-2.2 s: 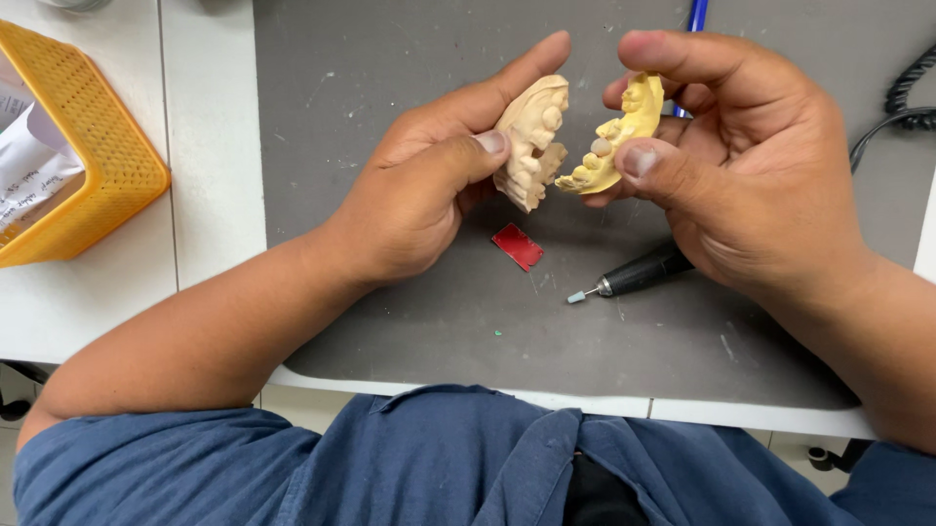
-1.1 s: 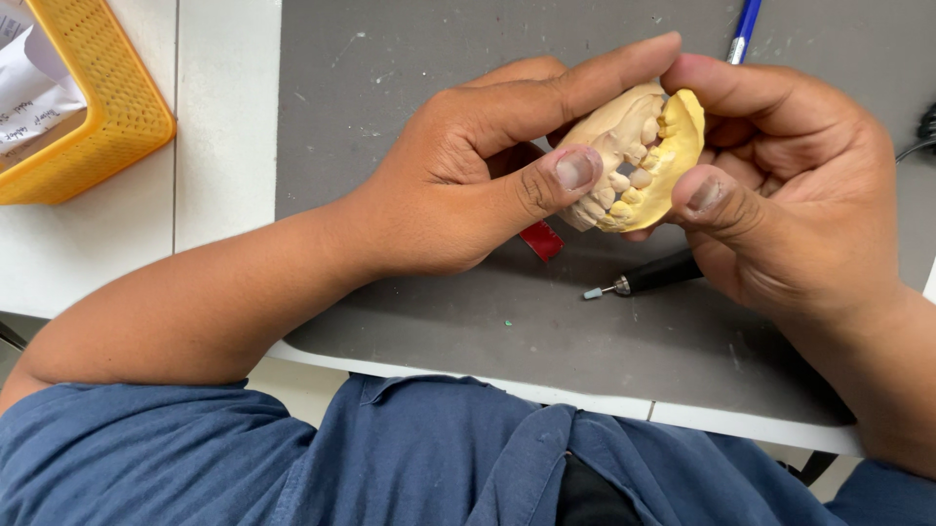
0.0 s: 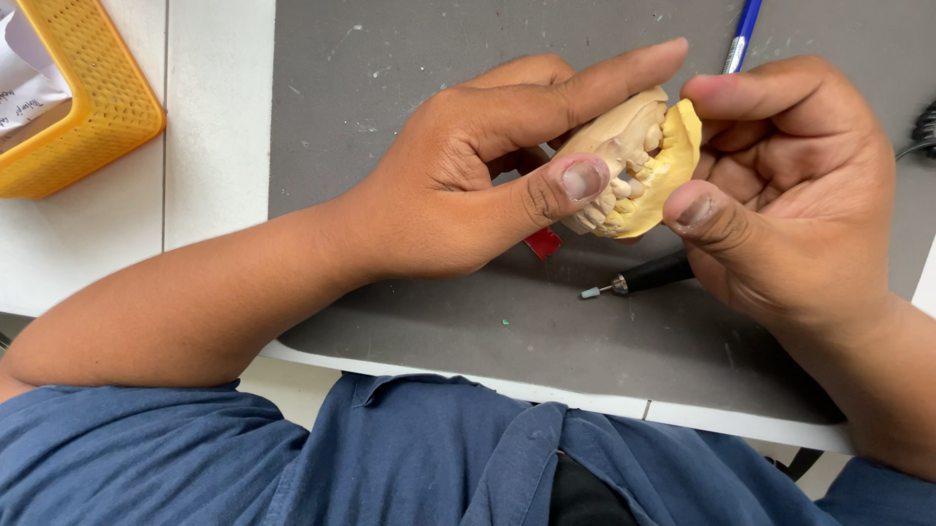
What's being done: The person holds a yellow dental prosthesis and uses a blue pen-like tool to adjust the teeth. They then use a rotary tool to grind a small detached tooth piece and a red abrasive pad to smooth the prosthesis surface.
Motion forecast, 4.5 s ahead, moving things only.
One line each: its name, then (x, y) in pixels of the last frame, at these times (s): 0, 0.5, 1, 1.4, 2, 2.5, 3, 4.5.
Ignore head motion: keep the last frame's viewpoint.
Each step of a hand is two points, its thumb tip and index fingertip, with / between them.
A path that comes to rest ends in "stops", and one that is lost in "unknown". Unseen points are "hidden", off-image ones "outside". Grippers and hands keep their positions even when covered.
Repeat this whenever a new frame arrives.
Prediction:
yellow dental cast: (661, 178) (659, 182) (626, 215) (601, 247) (570, 245) (575, 257) (573, 259) (522, 120)
beige dental cast: (617, 146) (624, 150) (593, 184) (584, 219) (557, 229) (569, 231) (577, 236) (524, 203)
left hand: (584, 183)/(637, 79) (594, 185)/(649, 76) (599, 351)/(650, 109) (602, 287)/(640, 160) (587, 268)/(614, 176) (585, 289)/(614, 199) (615, 308)/(615, 201) (467, 51)/(617, 162)
right hand: (692, 197)/(712, 96) (683, 207)/(720, 112) (656, 247)/(705, 156) (637, 275)/(700, 194) (593, 288)/(563, 253) (643, 256)/(607, 259) (621, 259)/(594, 257) (715, 156)/(732, 109)

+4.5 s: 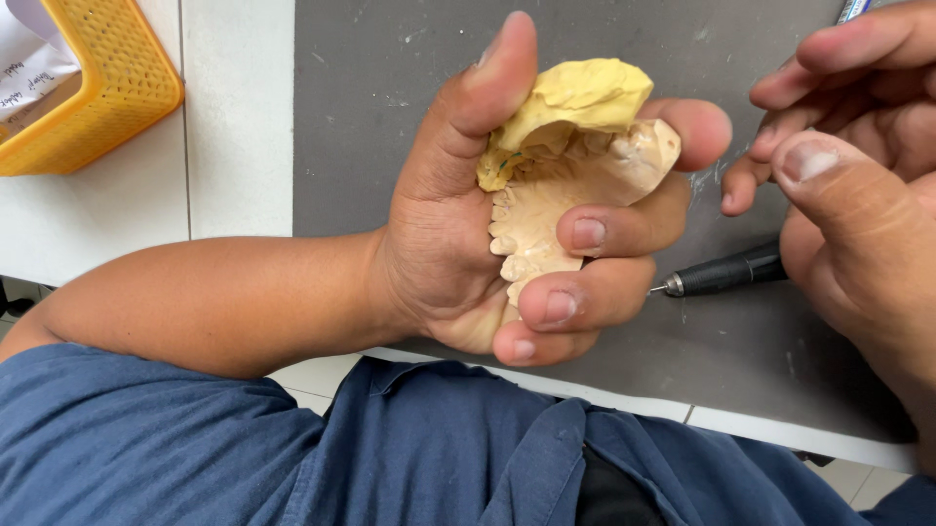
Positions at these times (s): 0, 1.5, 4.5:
yellow dental cast: (567, 105) hidden (660, 146)
beige dental cast: (563, 205) hidden (638, 127)
right hand: (797, 149)/(827, 91) (695, 149)/(694, 118) (674, 130)/(708, 88)

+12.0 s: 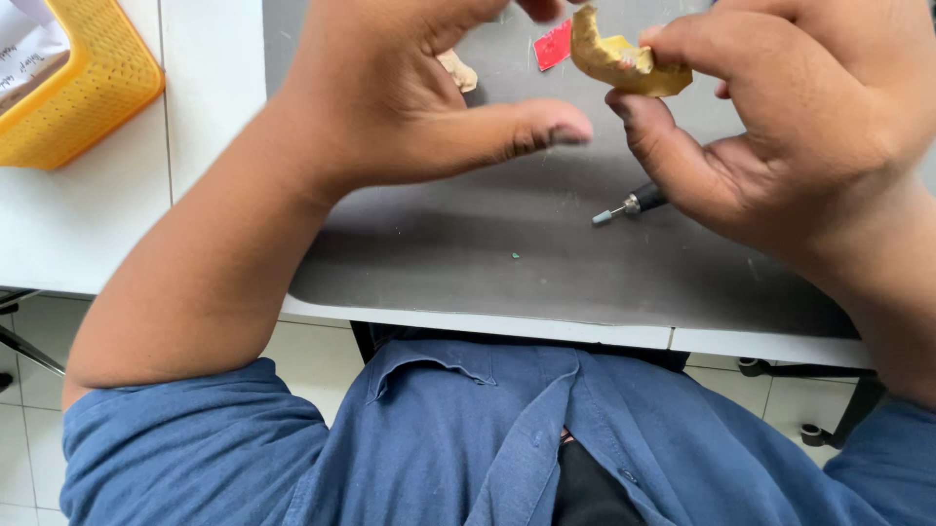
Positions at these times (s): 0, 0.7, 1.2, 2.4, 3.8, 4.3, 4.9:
yellow dental cast: (626, 64) (613, 101) (615, 110) (594, 96) (539, 115) stops
beige dental cast: (456, 70) (456, 70) (456, 70) hidden (453, 22) (490, 17) (475, 27)
red and blue articulating paper: (553, 45) (553, 45) (553, 45) hidden (590, 93) (575, 99) (533, 113)
right hand: (645, 106)/(668, 63) (651, 120)/(682, 79) (659, 109)/(677, 92) (607, 71)/(601, 20) (643, 98)/(635, 83) (638, 103)/(621, 85) (583, 122)/(570, 115)

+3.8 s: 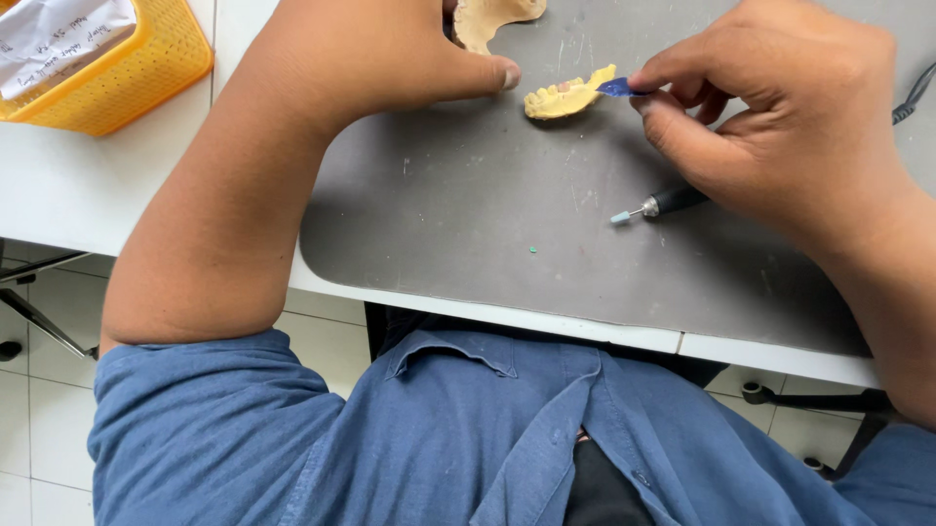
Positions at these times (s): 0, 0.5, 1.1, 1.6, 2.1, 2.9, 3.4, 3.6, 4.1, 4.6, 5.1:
yellow dental cast: (567, 99) (567, 99) (567, 99) (567, 99) (567, 99) (567, 99) (567, 99) (567, 99) (591, 99) (593, 103) (582, 121)
beige dental cast: (490, 18) (524, 17) (511, 23) (562, 29) (554, 46) (558, 56) (560, 58) (563, 62) (551, 84) (567, 88) (594, 79)
red and blue articulating paper: (617, 88) (603, 92) (563, 102) (557, 90) (558, 97) (562, 100) (564, 102) (574, 109) (570, 113) (576, 115) (594, 118)
left hand: (495, 73)/(449, 48) (492, 30)/(491, 13) outside/(513, 34) (534, 61)/(515, 46) (543, 82)/(590, 12) (545, 86)/(599, 16) (542, 89)/(595, 22) (546, 93)/(595, 36) (544, 116)/(579, 56) (543, 123)/(598, 38) (545, 126)/(592, 44)
right hand: (666, 98)/(659, 83) (661, 102)/(647, 83) (608, 117)/(597, 107) (599, 112)/(591, 104) (598, 112)/(594, 111) (596, 119)/(598, 115) (605, 133)/(604, 118) (615, 130)/(617, 83) (625, 112)/(623, 74) (627, 116)/(627, 71) (622, 127)/(636, 91)

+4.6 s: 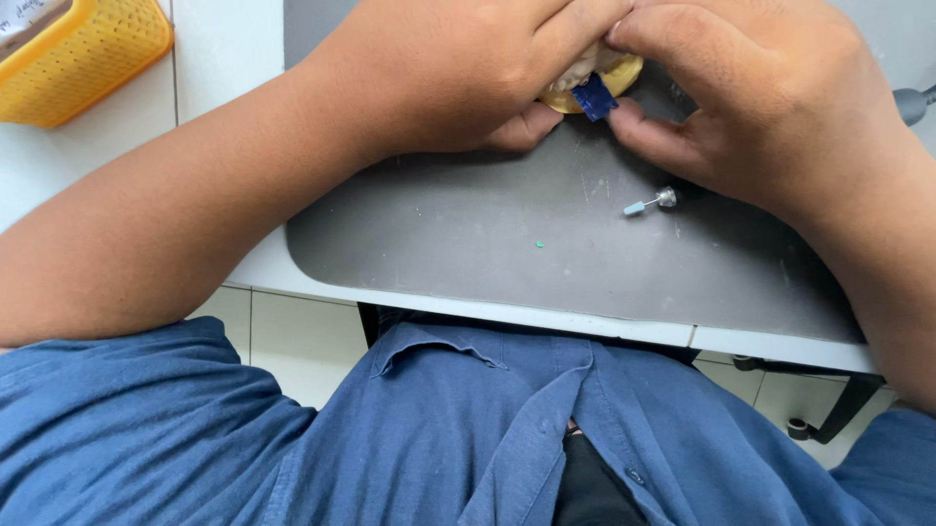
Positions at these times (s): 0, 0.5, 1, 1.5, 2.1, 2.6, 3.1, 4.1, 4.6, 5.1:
yellow dental cast: (605, 82) (594, 103) (600, 99) (621, 99) (621, 104) (624, 137) (623, 156) (656, 209) (621, 177) (623, 121)
beige dental cast: (581, 66) (613, 55) (615, 41) (632, 25) (642, 17) (663, 41) (665, 71) (685, 162) (643, 107) (646, 38)
red and blue articulating paper: (592, 98) (613, 101) (627, 90) (656, 74) (668, 51) (677, 93) (675, 117) (629, 231) (653, 151) (667, 69)
left hand: (551, 105)/(620, 7) (553, 109)/(614, 15) (568, 120)/outside (641, 143)/outside (667, 152)/outside (658, 167)/outside (660, 178)/outside (622, 164)/(696, 101) (656, 184)/(706, 25) (663, 141)/outside
right hand: (646, 97)/(654, 48) (642, 111)/(662, 70) (664, 109)/(676, 77) (680, 111)/(706, 70) (675, 117)/(674, 66) (687, 115)/(667, 105) (686, 143)/(665, 134) (738, 211)/(710, 205) (659, 171)/(706, 129) (696, 140)/(690, 101)

